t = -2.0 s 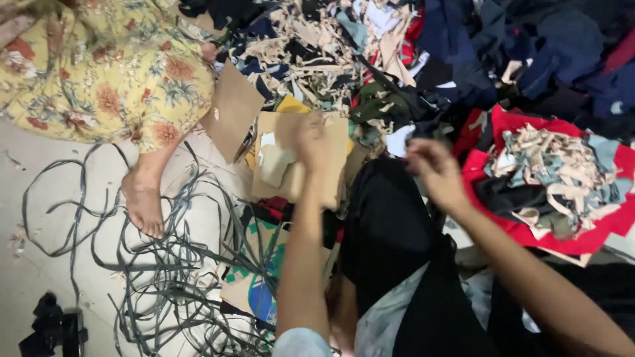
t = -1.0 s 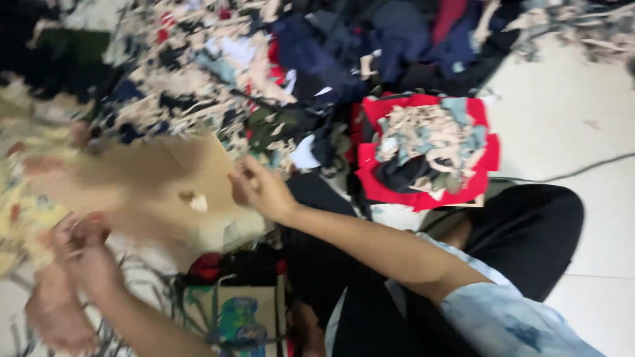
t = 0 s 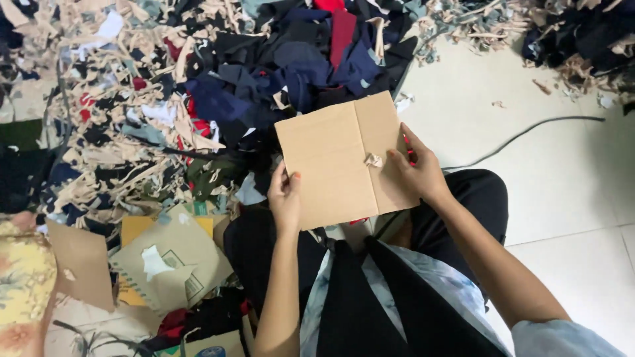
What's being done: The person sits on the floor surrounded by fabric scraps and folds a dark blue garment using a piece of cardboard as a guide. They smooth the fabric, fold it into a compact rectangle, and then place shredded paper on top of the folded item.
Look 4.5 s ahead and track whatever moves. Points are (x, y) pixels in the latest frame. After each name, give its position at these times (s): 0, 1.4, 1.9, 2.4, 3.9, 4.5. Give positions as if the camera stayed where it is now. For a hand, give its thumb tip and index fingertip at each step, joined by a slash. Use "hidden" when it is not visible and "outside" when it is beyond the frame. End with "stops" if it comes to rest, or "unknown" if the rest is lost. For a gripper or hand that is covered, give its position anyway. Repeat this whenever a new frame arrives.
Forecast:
stack of navy fabric pieces: (298, 57) (298, 57) (298, 57) (298, 57) (301, 63) (304, 37)
left hand: (297, 174)/(282, 160) (334, 171)/(326, 147) (344, 165)/(341, 151) (354, 166)/(344, 145) (289, 58)/(287, 47) (280, 19)/(288, 9)
right hand: (392, 151)/(403, 123) (394, 153)/(399, 148) (370, 155)/(376, 143) (358, 165)/(358, 139) (310, 59)/(310, 49) (306, 51)/(311, 48)

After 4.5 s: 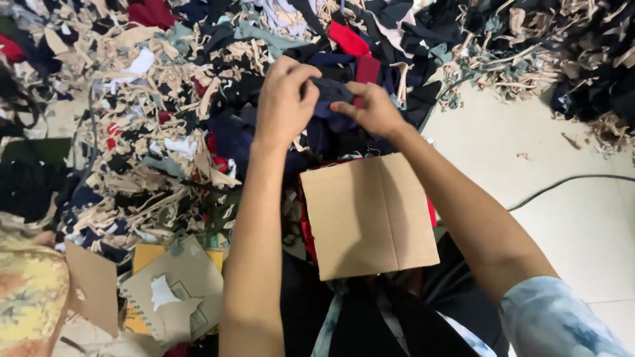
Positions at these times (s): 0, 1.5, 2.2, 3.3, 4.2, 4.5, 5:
stack of navy fabric pieces: (331, 94) (359, 231) (364, 230) (370, 224) (364, 229) (362, 230) (358, 230)
left hand: (309, 82)/(318, 73) (330, 218)/(327, 223) (332, 228)/(330, 230) (322, 227)/(320, 219) (332, 235)/(331, 232) (329, 237)/(330, 237) (321, 240)/(323, 240)
right hand: (332, 107)/(337, 102) (393, 215)/(389, 216) (392, 220)/(385, 206) (404, 207)/(403, 205) (362, 233)/(362, 211) (367, 230)/(369, 224) (358, 237)/(361, 229)

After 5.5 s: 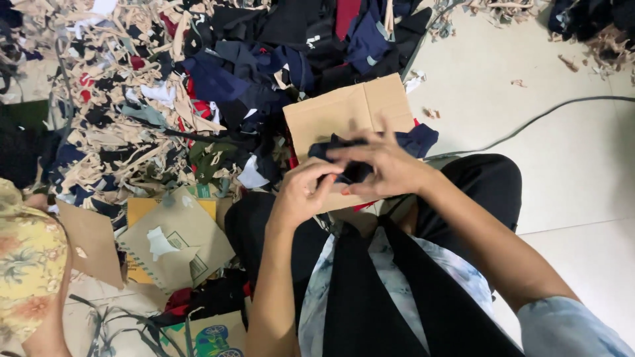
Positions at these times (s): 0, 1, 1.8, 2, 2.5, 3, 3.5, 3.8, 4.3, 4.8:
navy fabric strip: hidden hidden hidden hidden hidden hidden (353, 135) (357, 115) (360, 115) (365, 112)
left hand: (333, 175)/(345, 171) (299, 105)/(294, 103) (290, 109)/(283, 109) (286, 109)/(277, 110) (322, 149)/(319, 150) (349, 177)/(345, 172) (308, 138)/(312, 125) (316, 131)/(317, 124) (328, 113)/(313, 120) (322, 128)/(332, 117)
right hand: (345, 196)/(330, 153) (373, 75)/(379, 71) (369, 90)/(376, 83) (370, 95)/(381, 70) (348, 178)/(351, 152) (352, 182)/(350, 155) (382, 136)/(386, 130) (392, 103)/(404, 84) (397, 97)/(411, 92) (398, 95)/(409, 92)

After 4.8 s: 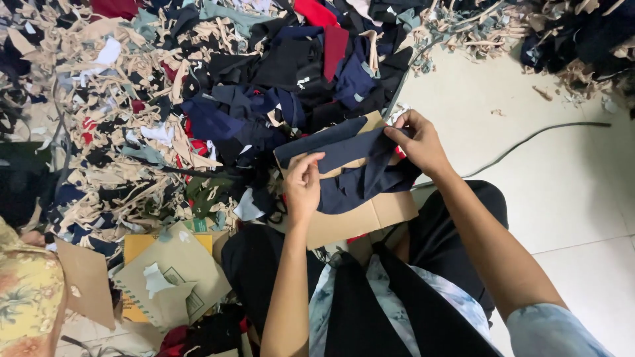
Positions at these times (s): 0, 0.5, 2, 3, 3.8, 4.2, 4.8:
navy fabric strip: hidden hidden (353, 168) (337, 171) (331, 170) stops
left hand: (312, 165)/(322, 156) (314, 162)/(314, 147) (313, 181)/(311, 178) (289, 176)/(302, 177) (315, 168)/(312, 169) (314, 170)/(316, 170) (323, 175)/(323, 169)
right hand: (383, 132)/(393, 129) (378, 112)/(391, 113) (388, 139)/(392, 134) (384, 162)/(377, 150) (340, 183)/(337, 176) (339, 184)/(332, 164) (338, 186)/(328, 161)

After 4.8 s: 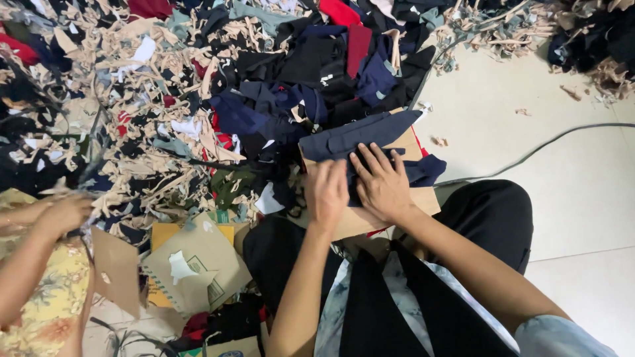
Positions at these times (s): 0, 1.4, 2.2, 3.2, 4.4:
stack of navy fabric pieces: (381, 184) (381, 184) (381, 184) (374, 205) (384, 196)
navy fabric strip: (349, 162) (337, 162) (333, 157) stops
left hand: (346, 168)/(346, 161) (306, 163)/(303, 162) (325, 178)/(322, 176) (327, 211)/(324, 208) (329, 214)/(324, 212)
right hand: (360, 179)/(350, 155) (348, 184)/(345, 155) (370, 185)/(372, 156) (390, 196)/(395, 190) (337, 219)/(340, 210)

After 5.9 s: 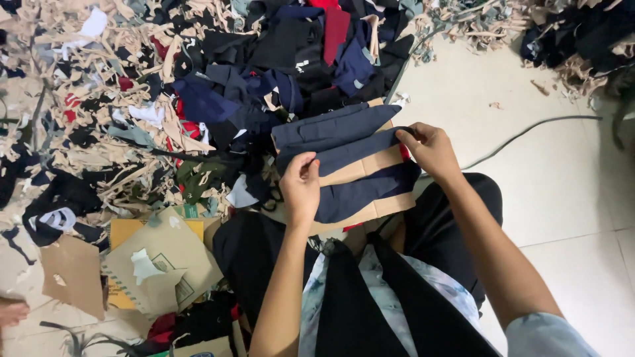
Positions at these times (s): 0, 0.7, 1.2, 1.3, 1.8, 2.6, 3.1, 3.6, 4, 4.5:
stack of navy fabric pieces: (365, 192) (365, 192) (365, 192) (365, 192) (365, 192) (342, 201) (341, 205) (349, 201) stops
navy fabric strip: (357, 151) (373, 147) (361, 143) (360, 143) (352, 145) stops
left hand: (315, 162)/(314, 154) (330, 161)/(332, 153) (319, 151)/(323, 145) (318, 152)/(321, 145) (343, 166)/(336, 145) (303, 206)/(297, 203) (318, 199)/(319, 196) (318, 203)/(319, 203) (321, 206)/(322, 205) (300, 198)/(302, 192)
right hand: (399, 133)/(400, 138) (417, 120)/(418, 119) (401, 119)/(404, 118) (399, 120)/(402, 119) (346, 173)/(349, 141) (332, 195)/(336, 189) (337, 195)/(342, 198) (325, 205)/(327, 198) (337, 206)/(344, 201) (378, 189)/(380, 176)

